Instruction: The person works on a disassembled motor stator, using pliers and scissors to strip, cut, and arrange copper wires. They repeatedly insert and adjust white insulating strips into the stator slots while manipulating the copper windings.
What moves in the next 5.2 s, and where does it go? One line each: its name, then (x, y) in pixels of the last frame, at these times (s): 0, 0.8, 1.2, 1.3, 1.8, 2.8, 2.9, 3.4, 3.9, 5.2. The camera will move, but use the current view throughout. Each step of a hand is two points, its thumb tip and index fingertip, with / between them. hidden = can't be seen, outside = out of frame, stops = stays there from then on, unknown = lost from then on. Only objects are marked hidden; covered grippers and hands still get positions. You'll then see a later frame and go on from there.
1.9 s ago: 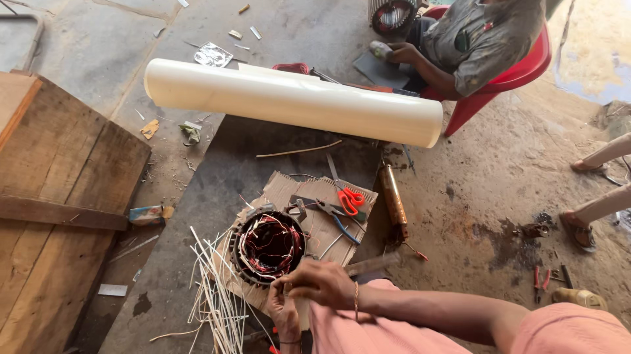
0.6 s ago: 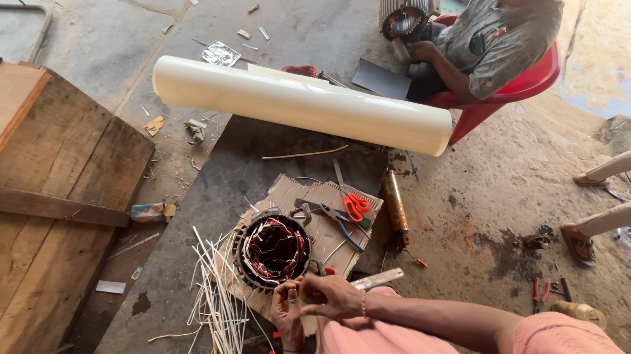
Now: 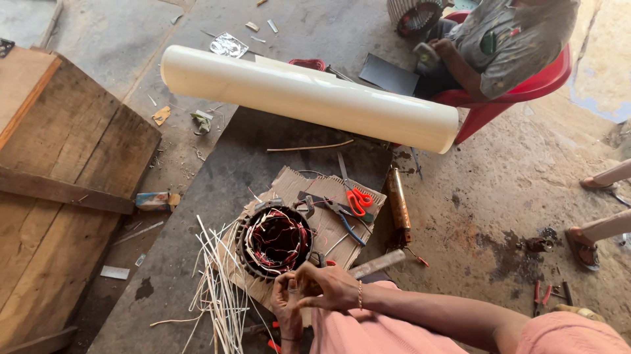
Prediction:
long flat metal blade: (376, 265) (387, 265) (369, 255) (376, 255) (356, 236) (389, 257) (397, 262) hidden hidden (432, 199)
left hand: (296, 282)/(295, 276) (294, 277)/(295, 272) (293, 279)/(294, 274) (293, 281)/(295, 277) (290, 281)/(294, 277) (294, 284)/(294, 281) (286, 284)/(289, 283) (293, 300)/(282, 298) (325, 243)/(319, 243) (289, 236)/(284, 239)
right hand: (298, 306)/(301, 281) (301, 291)/(303, 270) (303, 296)/(297, 288) (310, 303)/(306, 295) (296, 301)/(290, 284) (317, 315)/(314, 301) (322, 305)/(321, 289) (394, 238)/(403, 224) (364, 223)/(363, 208) (368, 191)/(370, 179)

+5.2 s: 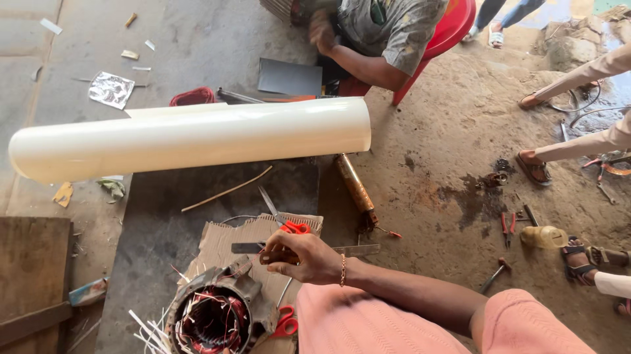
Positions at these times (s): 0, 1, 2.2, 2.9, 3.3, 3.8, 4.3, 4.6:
long flat metal blade: (345, 251) (328, 274) (272, 265) (298, 288) (281, 299) hidden hidden hidden
left hand: (219, 324)/(214, 329) (253, 319)/(247, 319) (244, 326)/(237, 323) (242, 326)/(236, 326) (242, 324)/(235, 326) (244, 322)/(237, 321) (244, 322)/(238, 322) (256, 320)/(255, 320)
right hand: (272, 270)/(272, 253) (274, 301)/(264, 283) (253, 328)/(240, 321) (268, 335)/(262, 314) outside/(260, 344) (262, 321)/(257, 305) (264, 321)/(263, 309) (274, 317)/(255, 304)

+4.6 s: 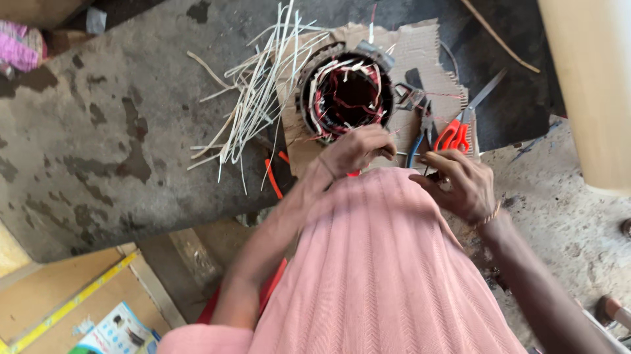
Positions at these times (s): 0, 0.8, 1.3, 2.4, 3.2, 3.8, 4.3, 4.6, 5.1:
long flat metal blade: hidden (489, 125) (494, 144) (469, 189) hidden hidden hidden hidden hidden
left hand: (387, 152)/(390, 152) (383, 151)/(385, 149) (388, 151)/(390, 152) (387, 150)/(391, 147) (401, 147)/(400, 144) (392, 147)/(391, 143) (392, 145)/(391, 141) (395, 146)/(394, 142) (401, 143)/(397, 140)
right hand: (414, 178)/(429, 156) (403, 178)/(389, 158) (393, 180)/(394, 156) (392, 187)/(404, 173) (416, 162)/(438, 151) (397, 183)/(410, 165) (398, 185)/(417, 177) (397, 163)/(422, 143) (408, 161)/(418, 152)

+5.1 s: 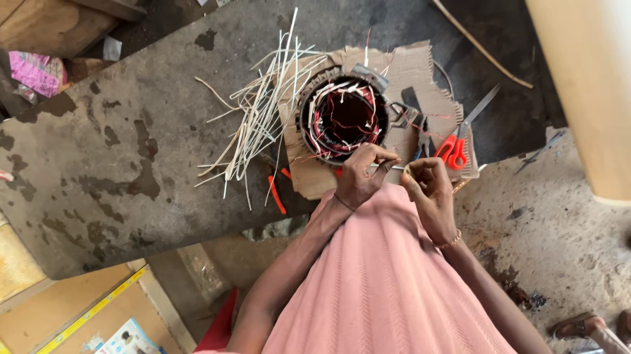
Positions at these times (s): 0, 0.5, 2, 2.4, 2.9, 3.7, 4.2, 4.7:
long flat metal blade: hidden hidden hidden hidden (505, 172) (460, 218) (470, 208) (482, 197)
right hand: (403, 178)/(412, 168) (398, 185)/(414, 171) (419, 188)/(436, 184) (395, 190)/(400, 172) (401, 205)/(406, 194) (392, 185)/(406, 167) (412, 181)/(431, 174) (400, 183)/(406, 174)

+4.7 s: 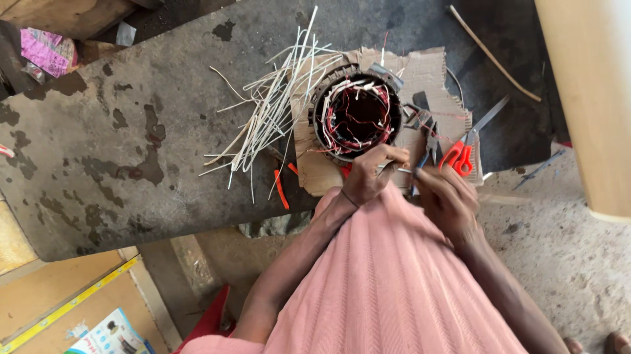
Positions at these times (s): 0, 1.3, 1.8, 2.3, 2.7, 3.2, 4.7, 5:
long flat metal blade: (493, 198) hidden (515, 165) (504, 185) (492, 186) (479, 187) (476, 220) (478, 206)
right hand: (411, 180)/(418, 171) (406, 167)/(420, 161) (410, 185)/(412, 166) (404, 201)/(411, 181) (394, 203)/(404, 189) (391, 182)/(401, 162) (400, 178)/(420, 162) (392, 177)/(406, 167)

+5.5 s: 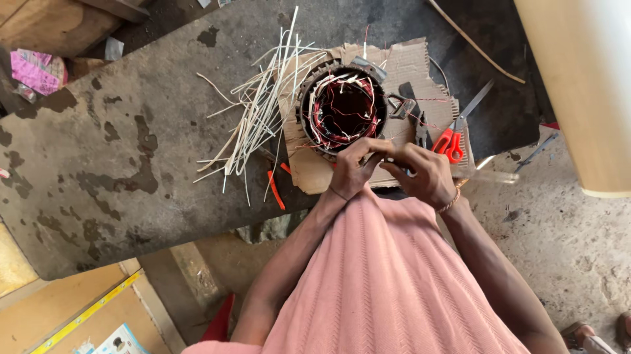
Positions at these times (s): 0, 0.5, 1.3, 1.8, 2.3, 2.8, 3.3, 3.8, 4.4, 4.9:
long flat metal blade: (478, 175) (533, 156) (493, 109) stops
short white insulating sleeve: (385, 162) (385, 162) (397, 163) (415, 167) (414, 175) (380, 174) (406, 205) (404, 133) (387, 149) (386, 150)
left hand: (386, 152)/(386, 145) (358, 176)/(355, 172) (391, 160)/(397, 153) (409, 164)/(413, 150) (412, 183)/(414, 176) (357, 164)/(360, 160) (394, 213)/(390, 205) (377, 142)/(374, 129) (372, 136)/(375, 128) (374, 137)/(375, 129)
right hand: (384, 169)/(391, 153) (451, 114)/(463, 107) (470, 180)/(470, 178) (499, 159)/(494, 151) (430, 210)/(431, 197) (432, 210)/(438, 202) (402, 213)/(403, 202) (401, 137)/(406, 132) (380, 153)/(380, 143) (379, 151)/(381, 141)

